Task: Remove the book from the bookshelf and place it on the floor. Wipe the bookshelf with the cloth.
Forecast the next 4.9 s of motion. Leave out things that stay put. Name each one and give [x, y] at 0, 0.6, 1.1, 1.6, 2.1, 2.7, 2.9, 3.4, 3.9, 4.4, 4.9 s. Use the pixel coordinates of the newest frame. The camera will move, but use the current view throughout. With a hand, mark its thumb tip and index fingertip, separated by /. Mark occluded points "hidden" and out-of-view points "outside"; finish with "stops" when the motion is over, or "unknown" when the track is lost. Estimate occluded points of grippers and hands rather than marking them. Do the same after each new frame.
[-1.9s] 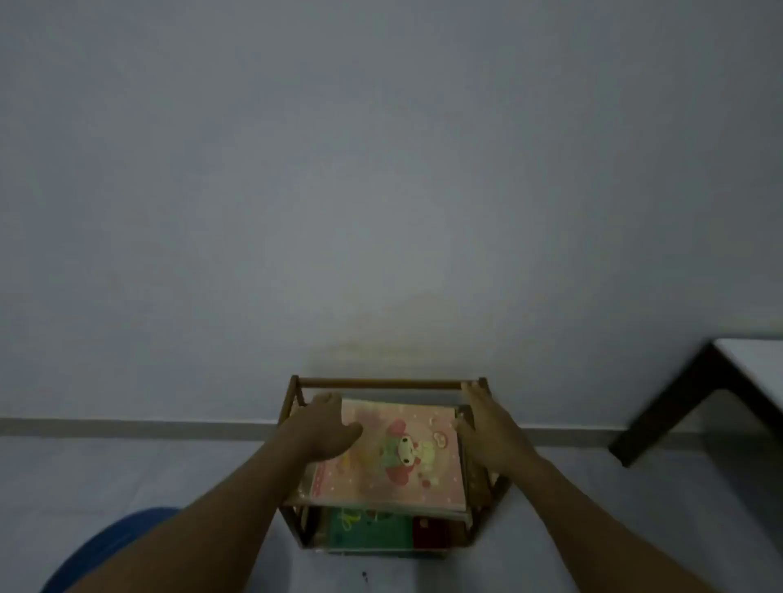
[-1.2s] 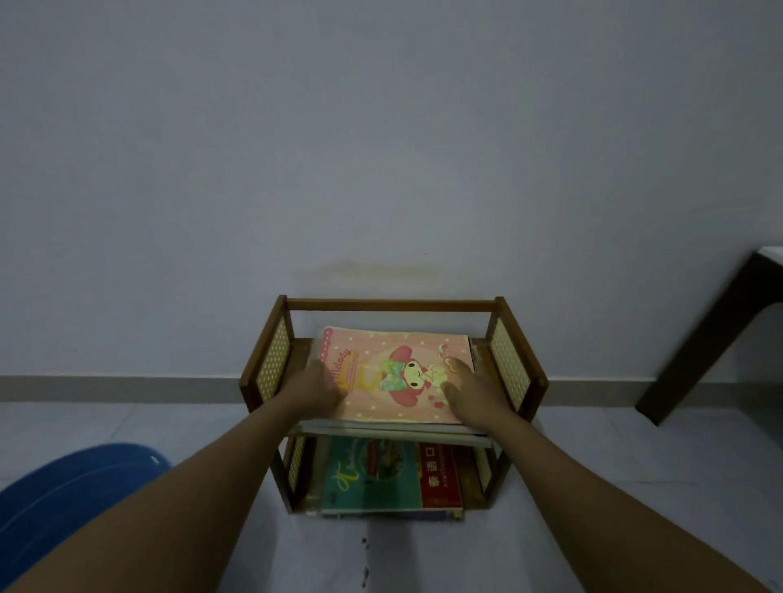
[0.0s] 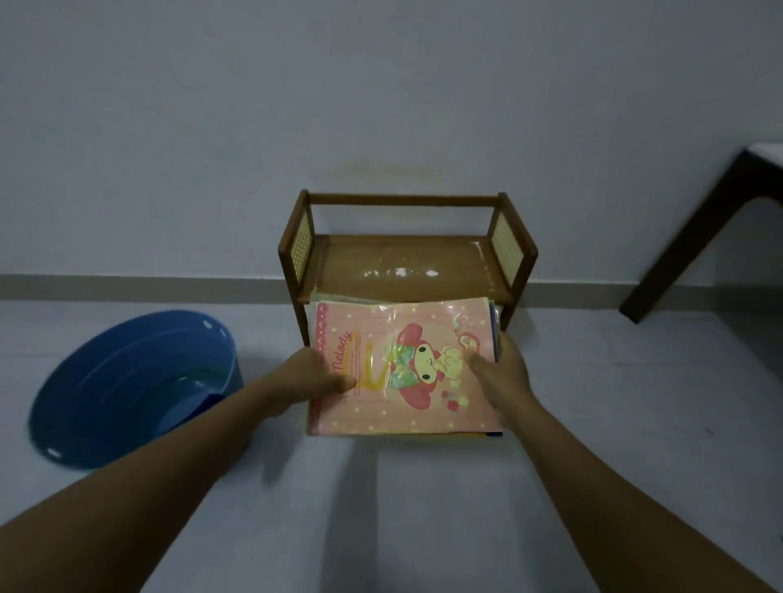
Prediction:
stack of books with pink cartoon cover: [404, 367] [384, 470] [382, 508] [382, 508] [382, 508] [382, 508] [382, 508] [382, 508] hidden hidden hidden
teal and red Thailand book: [401, 352] [401, 352] [397, 358] [395, 369] [399, 380] [395, 431] stops
dark blue cloth: [208, 405] [208, 405] [208, 405] [208, 405] [208, 405] [208, 405] [214, 445] [216, 367] [418, 238] [338, 271] [437, 266]
left hand: [354, 381]/[349, 374] [346, 459]/[330, 456] [374, 355]/[365, 353] [358, 337]/[358, 345] [357, 342]/[352, 351] [331, 396]/[314, 377] [232, 413]/[206, 388] [223, 360]/[229, 346] [338, 232]/[325, 207] [303, 231]/[302, 192] [310, 230]/[305, 193]
right hand: [467, 351]/[474, 334] [432, 444]/[453, 437] [435, 357]/[440, 359] [435, 346]/[435, 355] [448, 361]/[451, 365] [400, 409]/[414, 381] [299, 391]/[312, 361] [240, 375]/[249, 320] [416, 254]/[427, 238] [335, 284]/[336, 259] [431, 281]/[443, 258]

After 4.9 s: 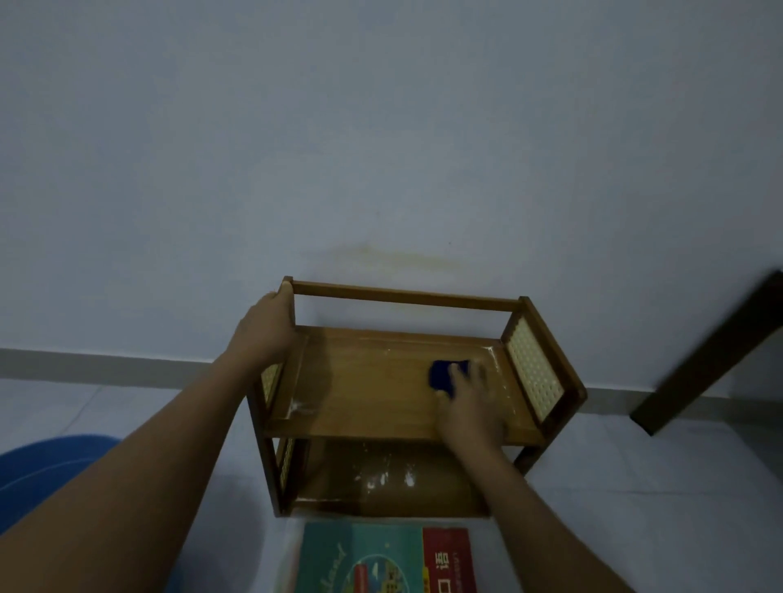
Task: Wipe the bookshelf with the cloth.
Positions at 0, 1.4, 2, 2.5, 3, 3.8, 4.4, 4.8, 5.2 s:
dark blue cloth: [450, 378] [335, 413] [472, 388] [337, 362] [483, 405] [480, 360] [410, 413] [375, 269] [426, 295]
right hand: [440, 394]/[455, 362] [291, 431]/[276, 401] [483, 392]/[478, 364] [288, 372]/[293, 337] [497, 419]/[482, 393] [482, 362]/[487, 345] [411, 423]/[401, 392] [379, 283]/[373, 248] [440, 316]/[423, 280]

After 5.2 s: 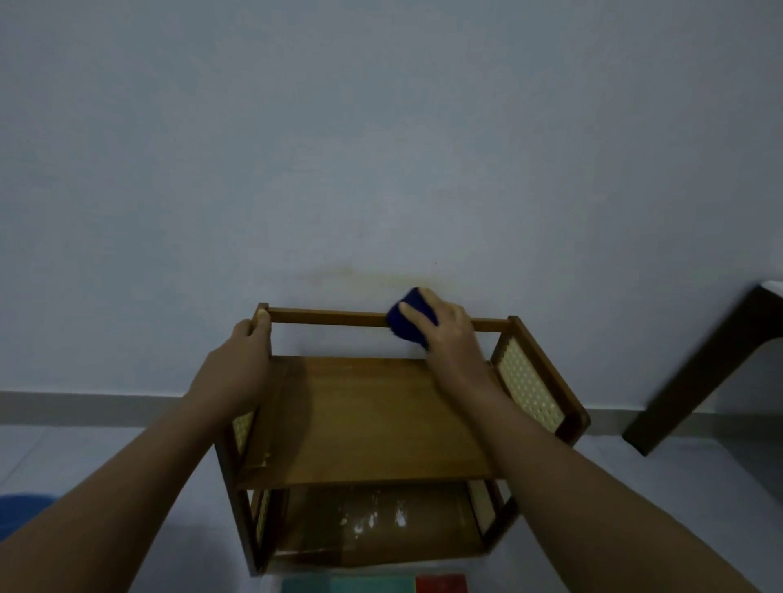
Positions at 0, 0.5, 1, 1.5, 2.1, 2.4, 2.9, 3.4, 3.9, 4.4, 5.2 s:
dark blue cloth: [414, 318] [415, 527] [407, 490] [393, 495] [281, 499] [288, 539] [436, 504] [308, 505] [433, 527] [429, 525] [310, 531]
left hand: [255, 355]/[258, 298] [263, 483]/[251, 451] [267, 508]/[256, 478] [266, 509]/[257, 478] [268, 506]/[263, 473] [269, 515]/[265, 482] [270, 506]/[264, 473] [270, 507]/[266, 473] [262, 518]/[259, 482] [266, 512]/[259, 477] [260, 518]/[260, 475]
right hand: [429, 340]/[410, 303] [406, 557]/[399, 503] [414, 503]/[410, 471] [405, 515]/[395, 478] [286, 503]/[278, 475] [289, 554]/[277, 534] [421, 522]/[429, 481] [270, 533]/[270, 511] [441, 540]/[422, 542] [431, 537]/[421, 518] [309, 566]/[299, 551]

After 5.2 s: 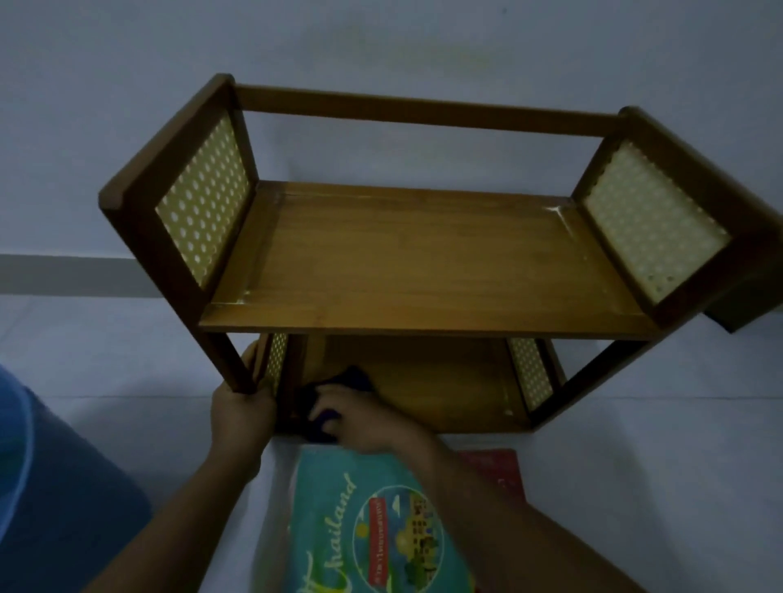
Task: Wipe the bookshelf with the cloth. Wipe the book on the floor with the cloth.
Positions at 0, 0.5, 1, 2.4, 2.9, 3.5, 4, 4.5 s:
teal and red Thailand book: [394, 528] [394, 528] [394, 528] [394, 528] [394, 528] [394, 528] [394, 528] [494, 528]
dark blue cloth: [330, 401] [471, 393] [439, 390] [367, 525] [415, 563] [522, 575] outside outside
left hand: [266, 385]/[262, 340] [263, 383]/[264, 342] [268, 399]/[220, 388] [293, 579]/[284, 505] [298, 587]/[286, 508] [332, 589]/[284, 505] outside/[374, 563] outside
right hand: [331, 435]/[319, 421] [466, 408]/[456, 396] [476, 402]/[450, 380] [314, 560]/[319, 490] outside/[394, 522] outside/[502, 525] [535, 569]/[552, 535] [640, 545]/[626, 537]

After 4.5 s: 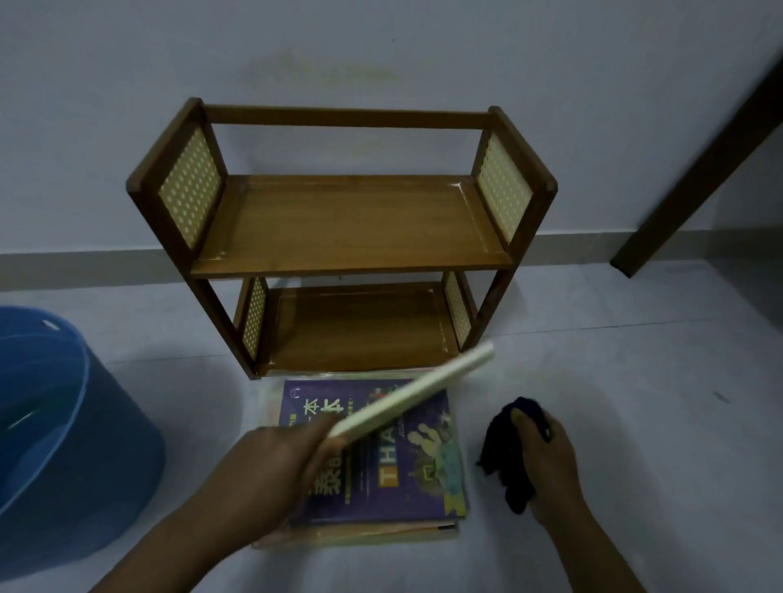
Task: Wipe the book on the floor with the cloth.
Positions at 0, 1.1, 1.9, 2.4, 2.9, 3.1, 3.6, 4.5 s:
teal and red Thailand book: [404, 397] [365, 471] [365, 471] [478, 390] [562, 453] [548, 459] stops
dark blue cloth: [510, 450] [341, 439] [503, 447] [678, 400] [672, 404] [623, 428] [425, 436] [338, 457]
left hand: [347, 442]/[354, 429] [293, 484]/[291, 431] [294, 578]/[309, 480] [406, 380]/[431, 373] [508, 393]/[500, 397] [486, 405]/[472, 391] [310, 478]/[280, 420] [274, 472]/[256, 424]
right hand: [513, 410]/[510, 411] [302, 479]/[303, 425] [496, 461]/[469, 423] [665, 369]/[672, 335] [675, 376]/[670, 350] [612, 402]/[610, 376] [393, 483]/[390, 429] [312, 505]/[292, 464]

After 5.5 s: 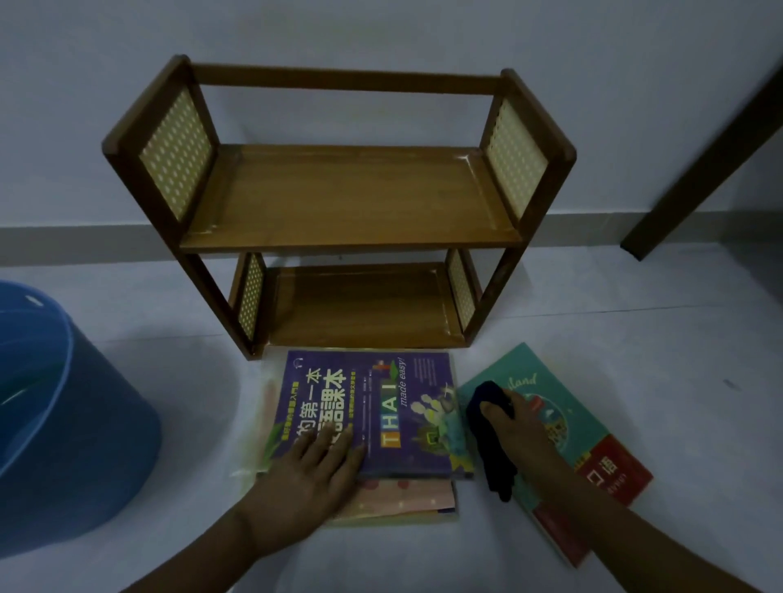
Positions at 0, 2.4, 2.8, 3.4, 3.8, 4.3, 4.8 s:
purple Thai textbook in plastic sleeve: [369, 412] [359, 446] [355, 447] [378, 353] [390, 356] [565, 416] [567, 436]
dark blue cloth: [492, 434] hidden [484, 543] stops

